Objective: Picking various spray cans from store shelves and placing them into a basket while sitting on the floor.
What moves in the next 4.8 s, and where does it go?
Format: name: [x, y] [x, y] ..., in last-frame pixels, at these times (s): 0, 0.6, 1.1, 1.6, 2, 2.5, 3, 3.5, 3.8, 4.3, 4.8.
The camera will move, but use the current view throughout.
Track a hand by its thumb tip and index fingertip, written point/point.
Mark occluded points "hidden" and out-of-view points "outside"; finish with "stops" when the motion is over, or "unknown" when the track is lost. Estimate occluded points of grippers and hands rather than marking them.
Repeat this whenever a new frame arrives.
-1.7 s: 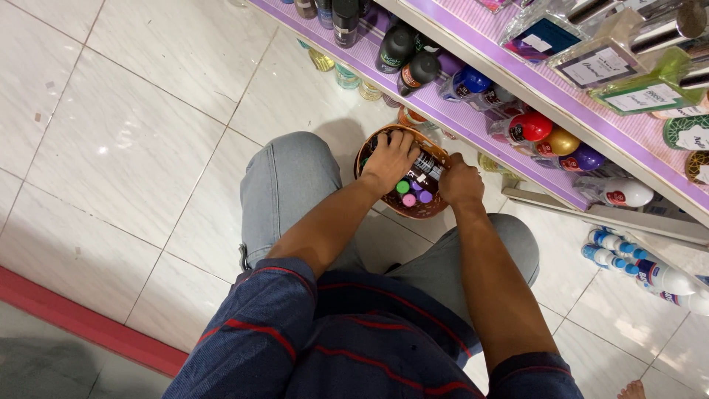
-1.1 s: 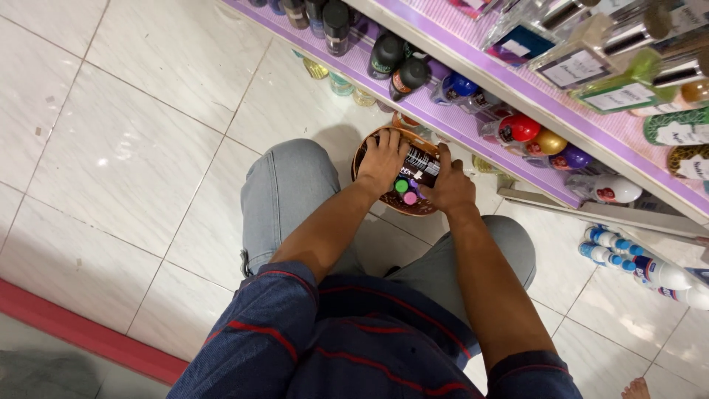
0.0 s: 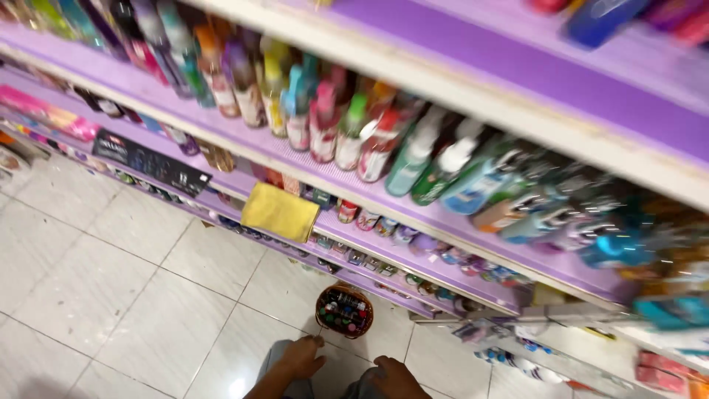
grey Casablanca spray can: [604, 17] [604, 17] [604, 17] [604, 17] [604, 17] outside outside [702, 4] [693, 16] [707, 17] [702, 1]
left hand: [322, 360]/[321, 345] [351, 320]/[353, 280] [673, 57]/outside unknown
right hand: [372, 376]/[375, 365] [439, 388]/[438, 341] [621, 296]/[630, 190] outside outside outside unknown

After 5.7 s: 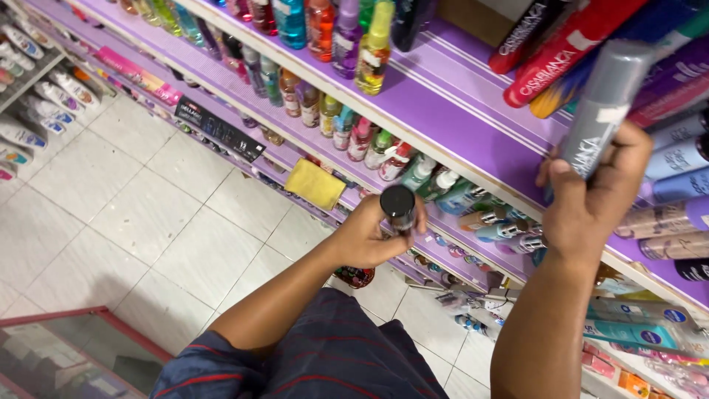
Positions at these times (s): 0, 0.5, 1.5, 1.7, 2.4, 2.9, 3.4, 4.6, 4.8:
grey Casablanca spray can: [598, 120] [454, 224] [403, 326] [400, 315] [376, 264] [366, 252] [362, 256] stops
black Casablanca spray can: [398, 211] [328, 239] [317, 261] [337, 262] [343, 253] [343, 238] [347, 239] [365, 251] [366, 252]
left hand: [410, 243]/[422, 228] [329, 261]/[335, 247] [316, 277]/[309, 270] [336, 278]/[330, 270] [354, 258]/[344, 258] [354, 243]/[335, 231] [356, 240]/[340, 234] [360, 251]/[356, 244] [361, 251]/[356, 244]
right hand: [563, 165]/[605, 126] [444, 245]/[461, 224] [397, 336]/[408, 325] [394, 325]/[406, 316] [381, 281]/[388, 270] [377, 265]/[380, 254] [376, 266]/[376, 254] [379, 264]/[381, 254] [379, 260]/[382, 254]

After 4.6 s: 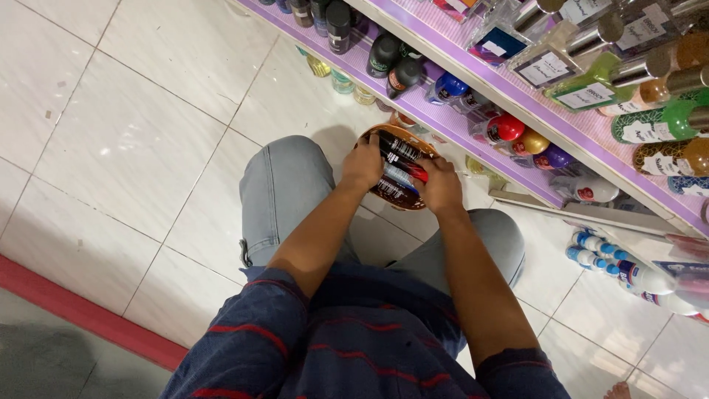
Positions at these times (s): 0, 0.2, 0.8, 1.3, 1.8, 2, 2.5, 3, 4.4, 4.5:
grey Casablanca spray can: [399, 176] [399, 176] [402, 176] [398, 172] [398, 168] [393, 190] stops
black Axe spray can: [390, 191] [390, 191] [390, 191] [390, 191] [394, 187] [394, 185] [391, 179] [414, 160] [407, 154] [407, 154]
left hand: [381, 156]/[374, 141] [383, 155]/[374, 141] [380, 155]/[374, 140] [385, 156]/[376, 143] [381, 159]/[376, 146] [380, 157]/[376, 147] [375, 136]/[380, 135] [375, 153]/[375, 133] stops
right hand: [414, 181]/[418, 163] [416, 175]/[421, 164] [418, 176]/[422, 163] [411, 176]/[423, 167] [405, 184]/[414, 177] [396, 199]/[406, 182] [412, 186]/[416, 181] [433, 170]/[434, 163] [422, 164]/[424, 142] [421, 164]/[428, 141]

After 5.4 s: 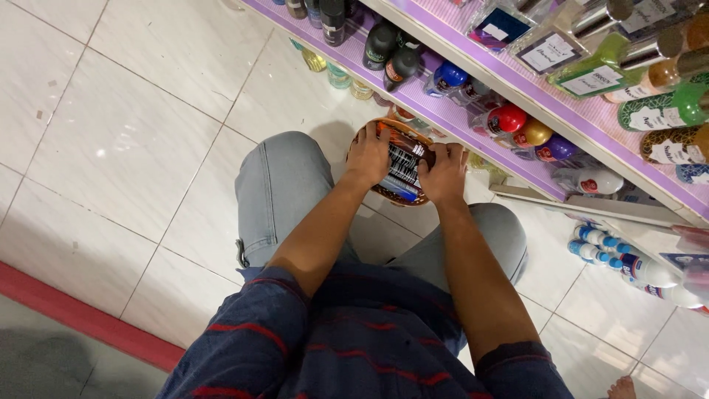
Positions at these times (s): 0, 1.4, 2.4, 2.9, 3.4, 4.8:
left hand: [385, 156]/[383, 133] [355, 280]/[352, 244] unknown
right hand: [422, 164]/[432, 151] [470, 356]/[491, 289] unknown

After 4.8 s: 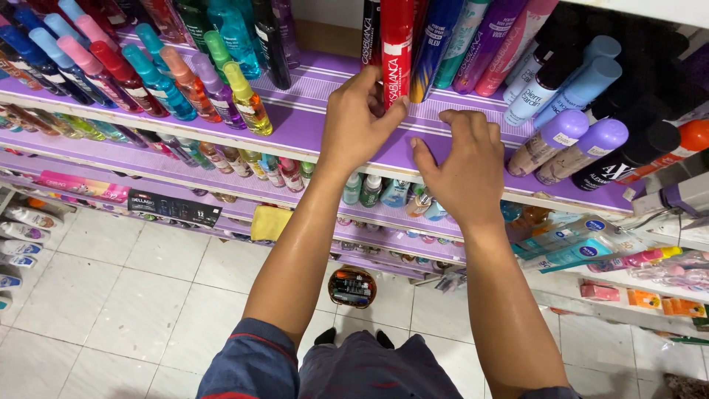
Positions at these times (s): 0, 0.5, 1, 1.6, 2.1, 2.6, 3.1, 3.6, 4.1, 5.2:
red Casablanca spray can: [397, 53] [451, 81] [473, 95] [484, 87] [482, 89] [482, 86] [480, 88] [489, 86] [504, 90] [390, 287]
blue and yellow spray can: [433, 47] [433, 47] [433, 47] [433, 46] [430, 46] [427, 47] [397, 57] [368, 123] [342, 253] [322, 295]
left hand: [402, 104]/[393, 88] [424, 135]/[430, 96] [433, 147]/[438, 110] [410, 101]/[397, 80] [429, 78]/[399, 51] [425, 82]/[403, 62] [401, 104]/[382, 64] [367, 179]/[354, 139] [328, 282]/[327, 250] [326, 306]/[316, 296]
right hand: [415, 143]/[443, 115] [426, 139]/[451, 96] [439, 135]/[444, 108] [449, 129]/[463, 109] [447, 130]/[462, 112] [449, 129]/[466, 108] [443, 132]/[462, 109] [443, 131]/[460, 110] [446, 140]/[461, 120] [368, 309]/[375, 295]

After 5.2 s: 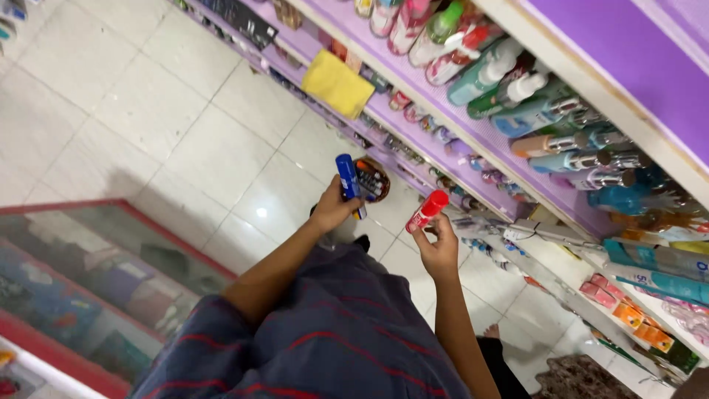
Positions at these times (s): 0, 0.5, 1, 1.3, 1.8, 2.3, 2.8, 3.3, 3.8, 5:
red Casablanca spray can: [427, 212] [418, 215] [389, 180] [387, 175] stops
blue and yellow spray can: [350, 185] [356, 206] [369, 190] [372, 187] [373, 189] [378, 187] [380, 191] [379, 193] [380, 193] [380, 186]
left hand: [361, 200]/[353, 185] [372, 216]/[360, 208] [383, 194]/[377, 193] [381, 188]/[378, 191] [381, 190]/[377, 193] [381, 195]/[374, 194] [373, 182]/[365, 172] [374, 185]/[364, 171] [372, 185]/[367, 171] [368, 183]/[367, 167]
right hand: [409, 226]/[421, 215] [409, 233]/[418, 219] [391, 194]/[396, 183] [387, 188]/[393, 177] [385, 189]/[390, 178] [387, 190]/[391, 180] [389, 190]/[392, 178] [389, 191]/[391, 179] [392, 190]/[395, 180] [386, 192]/[395, 180]

